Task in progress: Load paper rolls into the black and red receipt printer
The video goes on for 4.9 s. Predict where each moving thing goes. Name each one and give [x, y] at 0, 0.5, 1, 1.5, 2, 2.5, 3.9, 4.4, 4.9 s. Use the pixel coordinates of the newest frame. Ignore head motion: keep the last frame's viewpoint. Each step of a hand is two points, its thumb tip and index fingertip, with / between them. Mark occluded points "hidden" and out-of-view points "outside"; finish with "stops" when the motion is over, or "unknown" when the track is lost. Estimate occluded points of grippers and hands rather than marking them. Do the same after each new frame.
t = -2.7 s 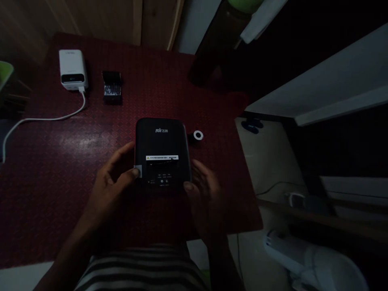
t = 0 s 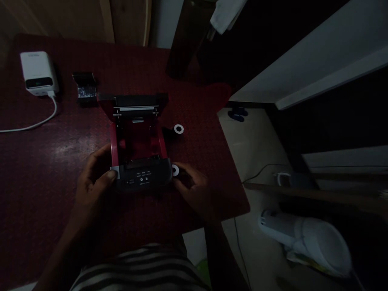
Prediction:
black paper roll with narrow white end and large hole: [178, 130] [179, 131] [217, 146] [134, 146] [135, 148] [139, 148] stops
left hand: [120, 164]/[115, 146] [119, 164]/[115, 146] [117, 165]/[115, 145] [117, 166]/[115, 147] [117, 166]/[115, 147] [105, 145]/[103, 130] [119, 159]/[115, 140] [122, 163]/[115, 141] [124, 163]/[119, 139]
right hand: [173, 179]/[169, 166] [176, 142]/[179, 130] [187, 155]/[183, 134] [150, 147]/[135, 146] [144, 144]/[131, 150] [140, 158]/[132, 168] [164, 168]/[156, 150] [165, 172]/[168, 155] [164, 172]/[168, 155]

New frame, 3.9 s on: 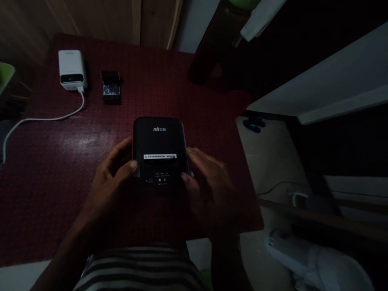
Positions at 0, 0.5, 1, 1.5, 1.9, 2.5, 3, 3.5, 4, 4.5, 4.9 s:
black paper roll with wide white end and small hole: [192, 176] [192, 176] [192, 176] [192, 176] [192, 176] [192, 176] [192, 176] [192, 176] [191, 177] [215, 173] [148, 145]
black paper roll with narrow white end and large hole: [157, 148] [157, 148] [157, 148] [157, 148] [153, 145] [152, 144] [222, 143] [194, 141] stops
left hand: [141, 157]/[135, 138] [143, 161]/[136, 139] [146, 161]/[140, 137] [142, 161]/[136, 139] [144, 170]/[134, 140] [144, 171]/[135, 141] [144, 170]/[134, 140] [145, 168]/[134, 140] [146, 168]/[135, 140] [144, 169]/[134, 141] [143, 170]/[135, 143]
right hand: [184, 171]/[178, 152] [183, 175]/[186, 159] [182, 175]/[186, 158] [184, 165]/[178, 153] [159, 142]/[147, 141] [158, 145]/[149, 140] [204, 149]/[213, 136] [184, 145]/[192, 138] [193, 182]/[191, 168] [208, 174]/[197, 161] [162, 145]/[154, 149]

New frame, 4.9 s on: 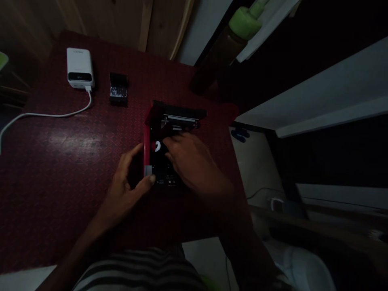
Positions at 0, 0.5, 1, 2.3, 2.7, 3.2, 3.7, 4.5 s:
left hand: [155, 172]/[144, 145] [154, 172]/[144, 145] [150, 167]/[142, 145] [153, 148]/[146, 127] [155, 155]/[147, 137] [151, 161]/[144, 143] [151, 165]/[146, 144] [149, 165]/[143, 145]
right hand: [170, 148]/[161, 152] [170, 148]/[158, 152] [170, 159]/[164, 167] [183, 171]/[172, 177] [180, 174]/[170, 176] [192, 178]/[193, 163] [183, 185]/[188, 166] [183, 184]/[192, 162]

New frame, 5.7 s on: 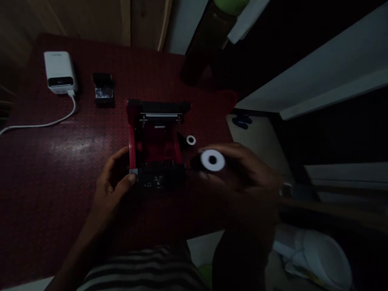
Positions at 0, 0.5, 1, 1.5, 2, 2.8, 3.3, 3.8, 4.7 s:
black paper roll with wide white end and small hole: [212, 161] [188, 173] stops
black paper roll with narrow white end and large hole: [190, 141] [190, 141] [190, 141] [210, 139] [150, 146] [148, 149] [150, 153] stops
left hand: [136, 169]/[131, 148] [134, 168]/[129, 153] [131, 168]/[127, 150] [133, 166]/[131, 149] [135, 167]/[131, 146] [136, 166]/[131, 146] [124, 159]/[124, 142] unknown
right hand: [196, 168]/[201, 152] [184, 179]/[179, 166] [198, 158]/[198, 145] [200, 146]/[201, 133] [164, 153]/[150, 151] [156, 144]/[149, 149] [165, 163]/[154, 172] [177, 167]/[162, 172] [177, 175]/[166, 168]

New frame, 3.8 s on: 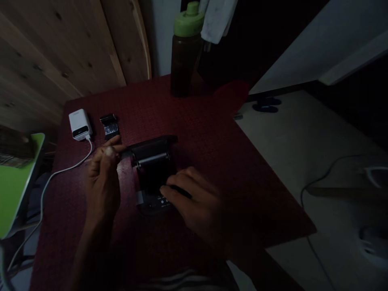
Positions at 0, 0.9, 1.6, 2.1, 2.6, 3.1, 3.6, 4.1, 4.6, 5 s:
black paper roll with wide white end and small hole: [194, 186] [194, 186] [194, 186] [194, 186] [194, 186] [194, 186] [194, 186] [194, 186] [193, 187] [212, 180]
black paper roll with narrow white end and large hole: [155, 173] [155, 173] [155, 173] [155, 173] [151, 169] [150, 168] [219, 146] [190, 146] stops
right hand: [171, 185]/[160, 192] [175, 192]/[162, 188] [181, 198]/[186, 175] [181, 196]/[184, 175] [154, 165]/[147, 168] [157, 165]/[145, 164] [205, 154]/[212, 143] [185, 152]/[188, 145] [201, 188]/[193, 174] [207, 183]/[194, 171]

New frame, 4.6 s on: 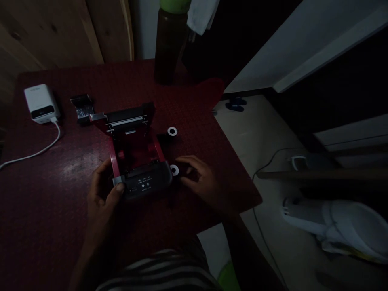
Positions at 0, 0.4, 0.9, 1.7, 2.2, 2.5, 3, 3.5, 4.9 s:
black paper roll with wide white end and small hole: [173, 171] [192, 161] [129, 156] hidden hidden hidden hidden hidden hidden
left hand: [123, 178]/[113, 158] [124, 178]/[116, 159] [124, 180]/[116, 159] [124, 179]/[116, 160] [81, 114]/[95, 109] [106, 134]/[106, 134] [119, 161]/[110, 147] [118, 166]/[114, 151] [121, 176]/[115, 157]
right hand: [180, 173]/[173, 160] [187, 166]/[175, 155] [140, 151]/[135, 157] [141, 163]/[135, 174] [144, 164]/[145, 175] [149, 168]/[148, 178] [145, 173]/[144, 180] [152, 175]/[145, 172] [151, 154]/[136, 155]

